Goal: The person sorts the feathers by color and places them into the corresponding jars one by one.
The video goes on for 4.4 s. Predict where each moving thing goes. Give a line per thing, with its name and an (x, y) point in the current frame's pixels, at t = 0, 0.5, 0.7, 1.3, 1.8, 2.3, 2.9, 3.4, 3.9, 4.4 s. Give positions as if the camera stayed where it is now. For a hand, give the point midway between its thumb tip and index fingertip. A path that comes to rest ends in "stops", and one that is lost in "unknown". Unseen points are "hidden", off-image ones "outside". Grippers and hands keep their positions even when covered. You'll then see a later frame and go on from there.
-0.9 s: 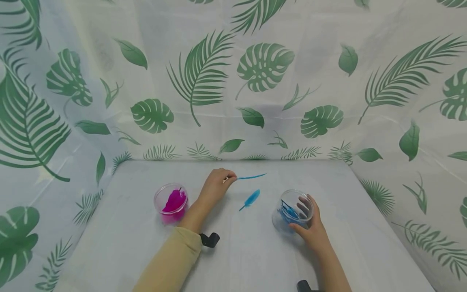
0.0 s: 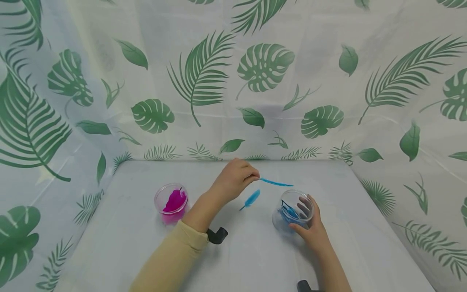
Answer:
blue feather: (277, 183) (287, 198) (292, 204) (293, 211) (291, 211) hidden hidden hidden hidden hidden
left hand: (266, 178) (281, 190) (288, 195) (294, 204) (294, 202) (267, 177) (252, 201) (251, 206) (250, 205) (249, 198)

